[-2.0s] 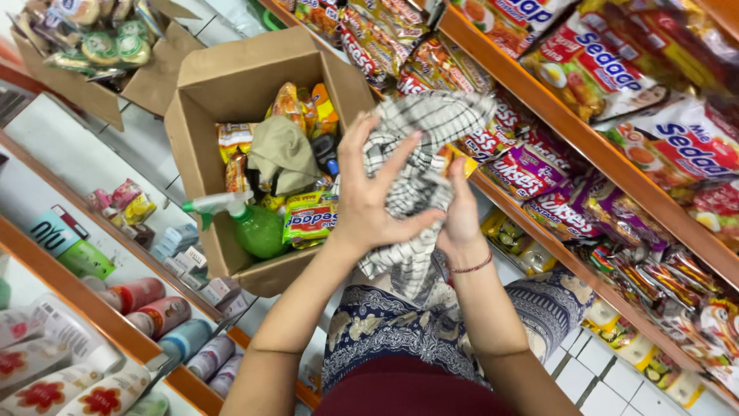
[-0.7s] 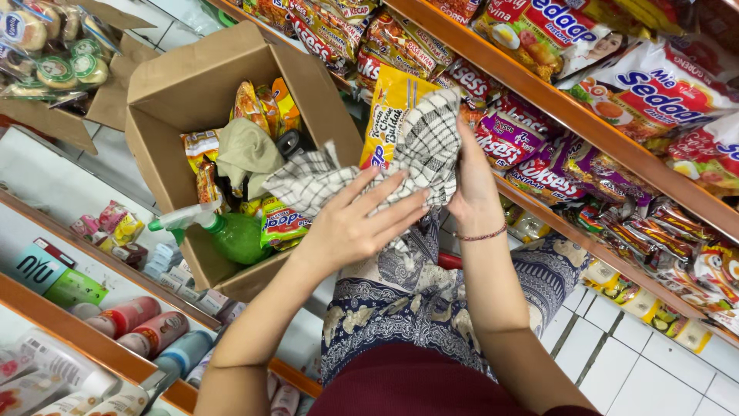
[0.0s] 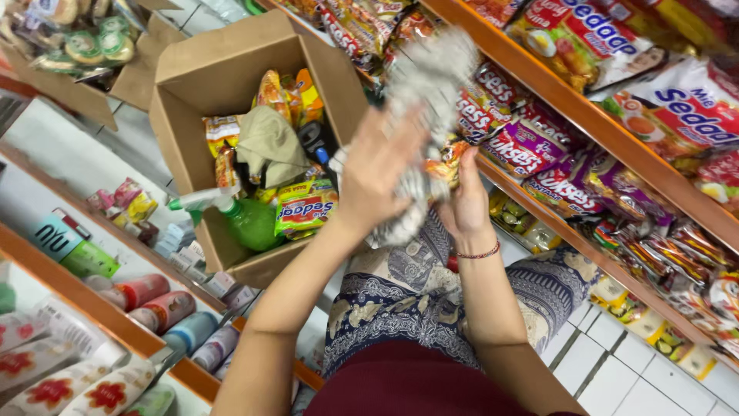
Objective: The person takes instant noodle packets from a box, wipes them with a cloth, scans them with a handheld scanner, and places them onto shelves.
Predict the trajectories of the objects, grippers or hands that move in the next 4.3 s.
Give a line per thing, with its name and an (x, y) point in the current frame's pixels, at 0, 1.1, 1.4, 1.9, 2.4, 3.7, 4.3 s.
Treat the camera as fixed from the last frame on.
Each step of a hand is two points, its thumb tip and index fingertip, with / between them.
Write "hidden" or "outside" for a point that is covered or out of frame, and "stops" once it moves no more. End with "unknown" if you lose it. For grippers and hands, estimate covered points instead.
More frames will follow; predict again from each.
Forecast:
yellow and black cheese noodle packet: (436, 159) (397, 144) (343, 149) (370, 156) (408, 132) (410, 117) (479, 124)
black and white checkered cloth: (410, 133) (260, 164) (266, 169) stops
black handheld barcode scanner: (316, 143) (316, 143) (316, 143) (316, 143) (317, 149) (335, 181) (403, 182)
left hand: (424, 178)/(431, 137) (330, 167)/(309, 140) (334, 161)/(332, 133) (298, 156)/(328, 147) (341, 171)/(321, 176) (373, 211)/(367, 190) (441, 210)/(433, 191)
right hand: (475, 152)/(438, 142) (429, 145)/(423, 122) (336, 224)/(345, 150) (403, 161)/(404, 128) (431, 143)/(438, 123) (446, 135)/(441, 121) (483, 167)/(487, 145)

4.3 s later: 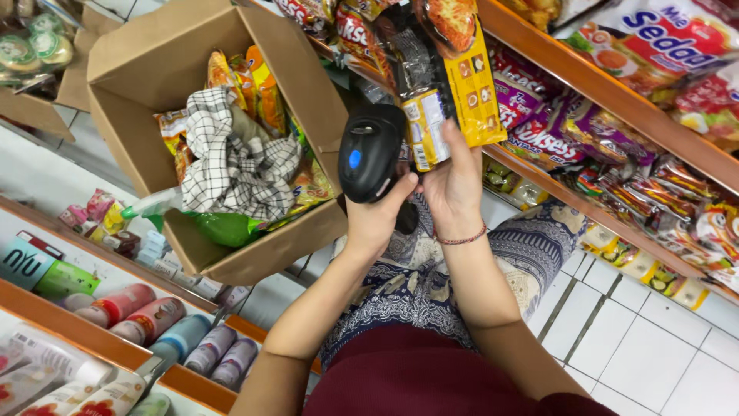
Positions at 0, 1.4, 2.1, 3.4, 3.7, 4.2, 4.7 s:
yellow and black cheese noodle packet: (441, 79) (469, 84) (393, 109) (668, 159) outside outside outside
black handheld barcode scanner: (371, 154) (401, 185) (264, 128) (284, 132) stops
left hand: (414, 177)/(402, 159) (411, 222)/(395, 181) (297, 156)/(261, 114) (617, 177)/(639, 115) outside outside outside
right hand: (451, 125)/(453, 100) (466, 121)/(488, 83) (395, 147)/(411, 109) (677, 197)/(708, 172) outside outside outside

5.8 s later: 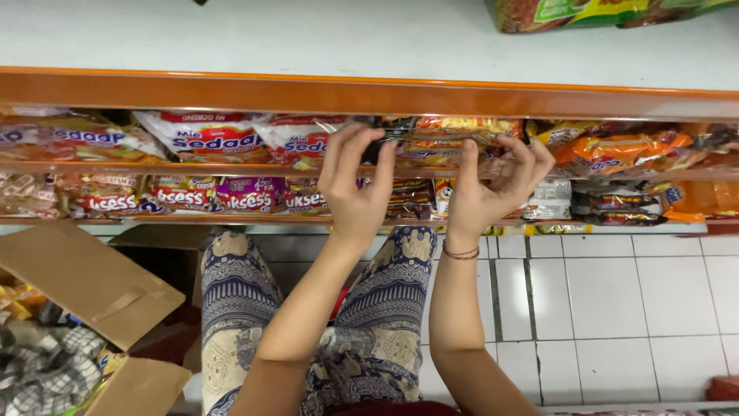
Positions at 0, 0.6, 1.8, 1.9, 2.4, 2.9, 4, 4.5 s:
yellow and orange Ayam Bawang noodle packet: (14, 289) (14, 289) (14, 289) outside (17, 286) outside outside outside
left hand: (389, 144)/(377, 129) (249, 248)/(243, 232) outside outside outside outside outside outside
right hand: (473, 140)/(498, 140) (335, 204)/(342, 199) outside outside outside outside outside outside

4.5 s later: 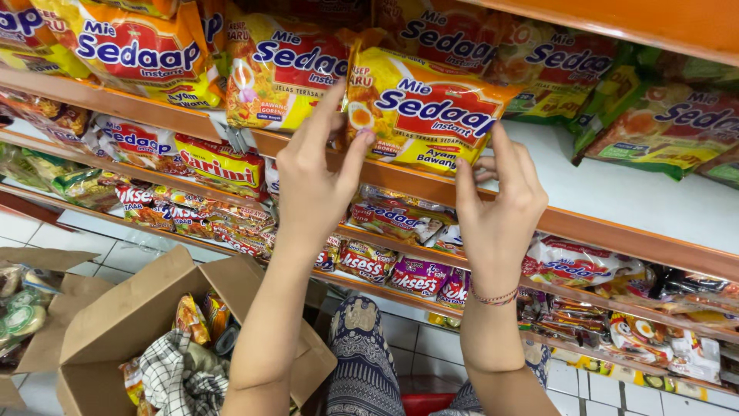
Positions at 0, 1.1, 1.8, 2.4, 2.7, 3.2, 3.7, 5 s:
black and white checkered cloth: (179, 376) (179, 376) (179, 376) (179, 376) (179, 376) (179, 376) (215, 372) (207, 399)
yellow and orange Ayam Bawang noodle packet: (425, 112) (474, 91) stops
yellow and green Kari Ayam noodle packet: (192, 318) (192, 318) (191, 299) (209, 305) (238, 317) (272, 329) (311, 303) (305, 310)
left hand: (366, 132)/(341, 90) (304, 229)/(287, 209) (211, 320)/(199, 319) (195, 356)/(193, 348) (230, 392)/(227, 382) (233, 349)/(209, 330) (194, 373)/(196, 368) (216, 352)/(186, 330)
right hand: (467, 160)/(494, 121) (369, 220)/(382, 208) (216, 325)/(206, 312) (220, 297)/(215, 300) (255, 277)/(235, 296) (268, 322)/(254, 303) (316, 280)/(302, 274) (311, 282)/(295, 279)

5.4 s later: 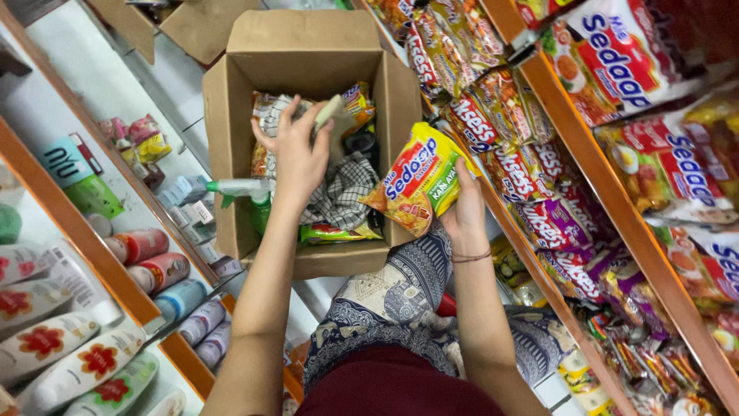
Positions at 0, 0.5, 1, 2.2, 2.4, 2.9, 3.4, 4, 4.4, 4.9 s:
black and white checkered cloth: (335, 185) (335, 185) (335, 185) (335, 185) (335, 185) (335, 185) (335, 185) (335, 185) (335, 185) (304, 161)
yellow and green Kari Ayam noodle packet: (420, 179) (431, 192) (511, 195) (579, 280) (579, 256) (514, 286) (536, 260) (506, 235) (458, 215) (431, 207)
olive green cloth: (331, 125) (456, 186) (525, 249) (542, 294) (537, 312) (547, 248) (521, 265) (402, 221) (354, 133) (349, 149)
left hand: (328, 127)/(326, 108) (467, 239)/(494, 197) (520, 282)/(557, 244) (536, 327)/(559, 292) (505, 334)/(539, 330) (552, 304)/(576, 246) (521, 304)/(536, 258) (404, 234)/(410, 210) (371, 162)/(347, 126) (333, 199)/(332, 148)
right hand: (462, 159)/(445, 148) (474, 202)/(460, 173) (547, 241)/(534, 203) (626, 288)/(599, 252) (621, 278)/(592, 246) (543, 276)/(524, 245) (588, 274)/(547, 236) (586, 252)/(552, 215) (527, 221)/(495, 190) (491, 203)/(462, 181)

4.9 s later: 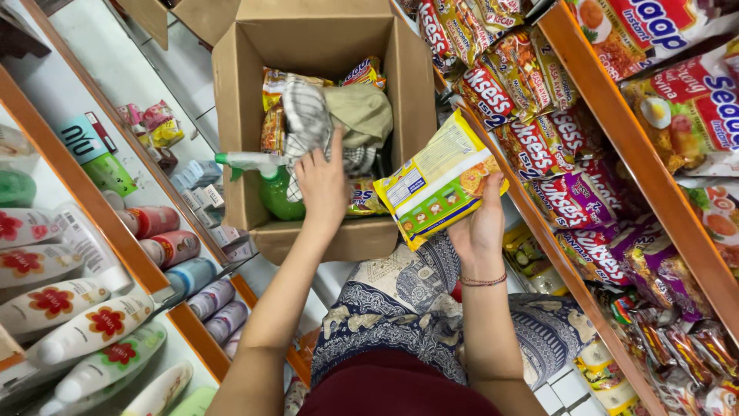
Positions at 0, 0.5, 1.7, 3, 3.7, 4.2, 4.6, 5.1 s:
black and white checkered cloth: (309, 133) (434, 141) (465, 220) (470, 187) (466, 179) (330, 171) (316, 178) (316, 178)
yellow and green Kari Ayam noodle packet: (439, 179) (452, 181) (522, 169) (492, 213) (494, 187) (495, 167) (454, 183) (426, 184)
left hand: (340, 174)/(338, 122) (409, 234)/(426, 187) (451, 251)/(459, 253) (462, 261)/(470, 203) (448, 227)/(474, 209) (341, 208)/(343, 169) (401, 193)/(411, 160) (371, 169)/(403, 163)
right hand: (501, 172)/(471, 152) (471, 191)/(439, 172) (570, 204)/(541, 168) (488, 211)/(468, 190) (495, 193)/(469, 172) (576, 168)/(535, 136) (452, 197)/(456, 152) (458, 189)/(459, 163)

